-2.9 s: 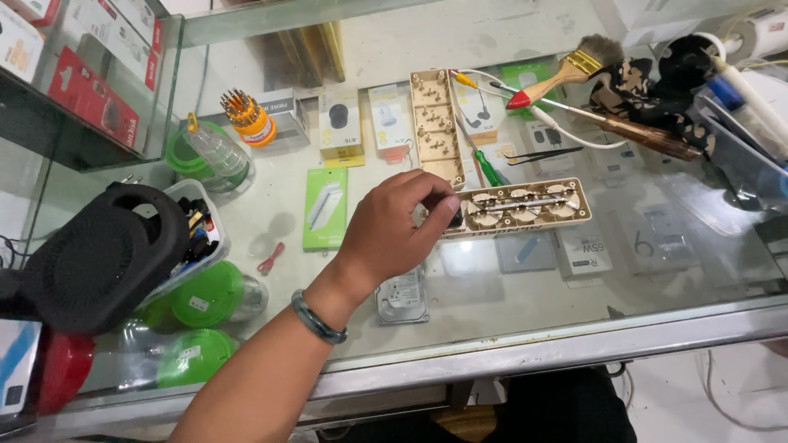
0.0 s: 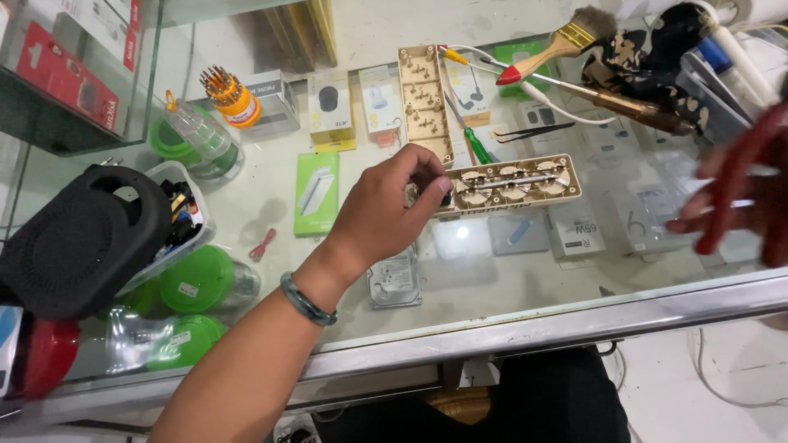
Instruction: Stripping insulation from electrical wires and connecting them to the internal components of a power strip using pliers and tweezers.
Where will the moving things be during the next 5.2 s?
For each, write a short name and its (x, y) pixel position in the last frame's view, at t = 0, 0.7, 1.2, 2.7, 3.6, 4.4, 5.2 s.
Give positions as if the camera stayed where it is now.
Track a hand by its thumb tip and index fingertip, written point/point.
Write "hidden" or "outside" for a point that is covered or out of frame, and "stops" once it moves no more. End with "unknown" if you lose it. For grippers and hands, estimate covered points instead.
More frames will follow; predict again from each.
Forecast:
red-handled pliers: hidden (567, 145) (528, 199) (573, 136) (460, 140) (609, 61) (544, 109)
beige power strip half with switch and metal contacts: (502, 188) (484, 196) (493, 200) (486, 212) (478, 248) (484, 234) (484, 237)
left hand: (443, 184)/(439, 179) (413, 148)/(416, 145) (430, 155)/(433, 150) (439, 176)/(446, 169) (446, 176)/(462, 210) (411, 238)/(441, 207) (430, 206)/(447, 203)

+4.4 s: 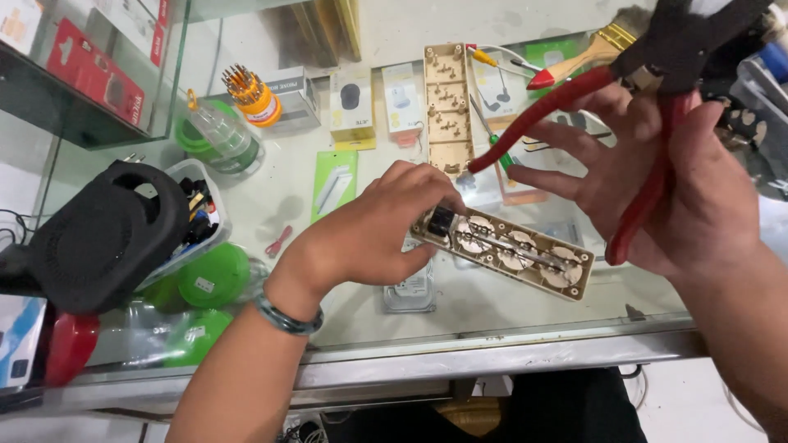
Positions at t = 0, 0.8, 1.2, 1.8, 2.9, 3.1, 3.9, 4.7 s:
red-handled pliers: (659, 76) (578, 120) (542, 193) (516, 175) (476, 178) (478, 188) (492, 202) (511, 196)
beige power strip half with switch and metal contacts: (505, 249) (505, 252) (505, 253) (505, 259) (494, 266) (493, 266) (492, 268) (490, 278)
left hand: (427, 248)/(461, 218) (449, 217)/(467, 214) (433, 223)/(441, 225) (421, 223)/(438, 233) (430, 230)/(437, 238) (441, 233)/(433, 224) (430, 220)/(434, 216) (425, 225)/(432, 231)
right hand: (697, 105)/(637, 144) (587, 166)/(569, 141) (592, 192)/(579, 190) (539, 153)/(542, 157) (520, 143)/(536, 154) (525, 156)/(539, 179) (521, 222)/(535, 202) (526, 198)/(540, 176)

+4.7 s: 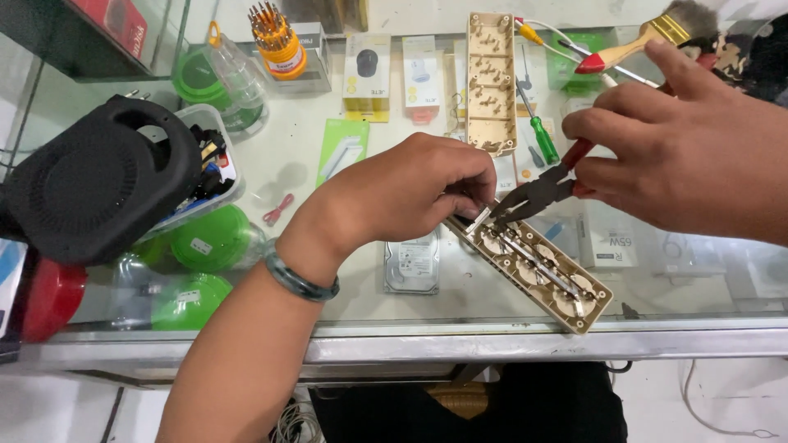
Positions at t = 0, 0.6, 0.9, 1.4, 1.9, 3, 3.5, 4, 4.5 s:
red-handled pliers: (558, 182) (562, 197) (581, 214) (581, 193) (578, 194) (554, 217) (549, 219) (553, 221) (555, 224)
left hand: (466, 203)/(476, 210) (465, 208)/(472, 213) (471, 208)/(472, 210) (467, 210)/(471, 212) (464, 207)/(471, 209) (443, 200)/(466, 210) (447, 202)/(463, 215) (447, 198)/(464, 212) (476, 219)/(467, 217)
right hand: (574, 186)/(593, 164) (581, 217)/(600, 189) (621, 247)/(611, 221) (644, 231)/(623, 213) (643, 249)/(611, 225) (637, 273)/(593, 239) (631, 272)/(594, 245) (636, 282)/(611, 253) (626, 283)/(629, 265)

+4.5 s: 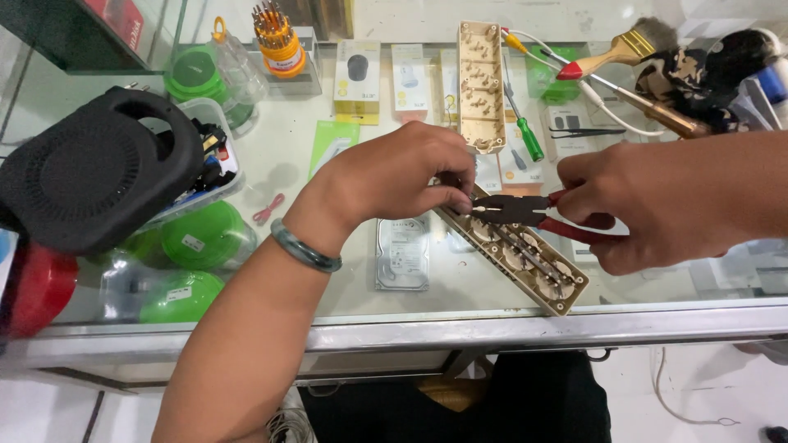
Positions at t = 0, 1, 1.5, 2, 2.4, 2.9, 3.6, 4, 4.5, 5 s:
red-handled pliers: (539, 210) (539, 222) (536, 221) (534, 219) (526, 224) (527, 224) (523, 229) (521, 241) (530, 236) (544, 236)
beige power strip half with switch and metal contacts: (512, 249) (508, 250) (509, 252) (506, 252) (505, 252) (505, 251) (499, 250) (502, 238) (516, 216) (532, 170)
left hand: (467, 205)/(459, 202) (472, 202)/(463, 199) (463, 206)/(465, 205) (456, 208)/(468, 204) (449, 210)/(462, 212) (456, 210)/(459, 207) (463, 200)/(448, 194) (466, 189)/(448, 190) (478, 181)/(454, 182) (495, 180)/(466, 180)
right hand: (604, 262)/(606, 246) (588, 280)/(583, 270) (586, 271)/(584, 264) (586, 277)/(583, 270) (580, 277)/(574, 278) (586, 275)/(586, 274) (560, 294)/(592, 284) (545, 300)/(545, 288) (551, 300)/(566, 300) (558, 293)/(614, 310)

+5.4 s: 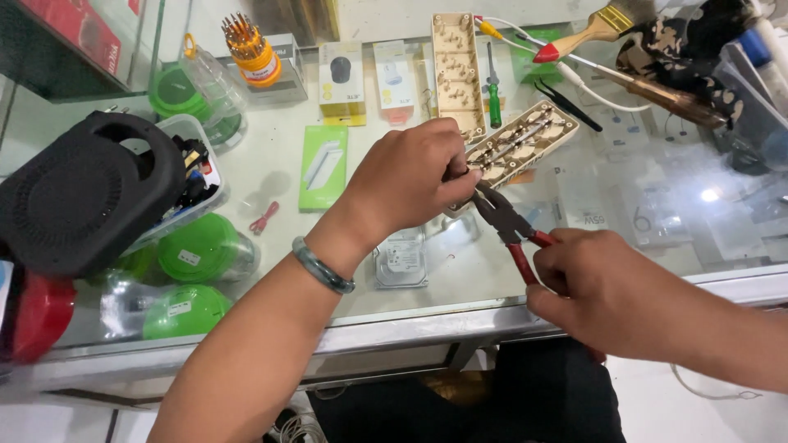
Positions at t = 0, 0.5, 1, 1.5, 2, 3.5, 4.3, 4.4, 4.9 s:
red-handled pliers: (517, 233) (529, 233) (528, 169) (493, 78) (536, 75) (510, 119) (520, 112) (514, 110) (557, 99)
beige power strip half with switch and metal contacts: (507, 153) (509, 151) (488, 163) (445, 147) (473, 143) (478, 189) (483, 193) (481, 195) (472, 174)
left hand: (473, 174)/(443, 183) (491, 186)/(461, 185) (468, 147)/(434, 156) (416, 97)/(384, 120) (424, 115)/(424, 121) (485, 123)/(479, 109) (502, 156)/(506, 141) (495, 146)/(496, 132) (471, 119)/(458, 119)
right hand: (536, 293)/(578, 302) (548, 297)/(548, 211) (601, 175)/(559, 156) (579, 28)/(545, 52) (538, 97)/(578, 111) (488, 199)/(489, 155) (502, 190)/(503, 166) (503, 169)/(495, 171) (557, 113)/(539, 167)

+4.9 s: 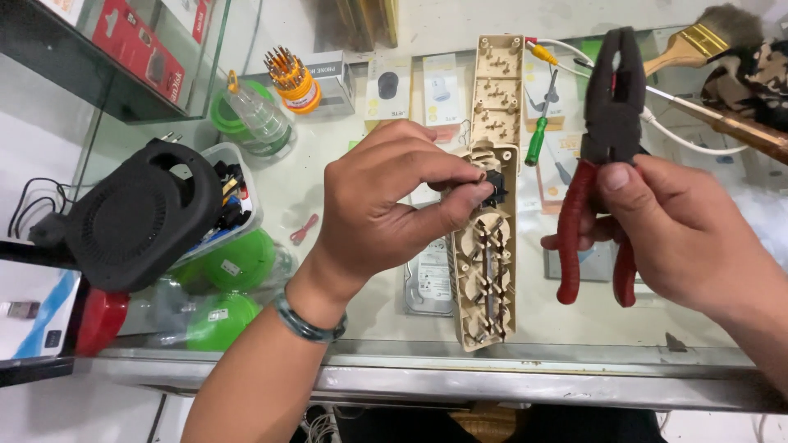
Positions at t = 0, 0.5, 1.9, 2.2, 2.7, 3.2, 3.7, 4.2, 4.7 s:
red-handled pliers: (608, 150) (613, 167) (554, 219) (532, 237) (534, 232) (516, 232) (514, 231) (512, 226) (527, 223)
beige power strip half with switch and metal contacts: (485, 249) (453, 232) (439, 250) (441, 253) (442, 254) (442, 255) (440, 258) (440, 257) (449, 260)
left hand: (488, 188)/(474, 186) (463, 154)/(452, 161) (450, 171)/(440, 176) (428, 164)/(440, 171) (437, 170)/(442, 170) (437, 166)/(441, 175) (445, 170)/(449, 175) (454, 168)/(447, 155) (464, 172)/(452, 187)
right hand: (606, 167)/(581, 223) (592, 204)/(566, 214) (559, 238)/(585, 271) (538, 255)/(572, 280) (540, 248)/(562, 279) (519, 244)/(550, 278) (514, 237)/(535, 280) (515, 238)/(554, 280) (526, 233)/(567, 275)

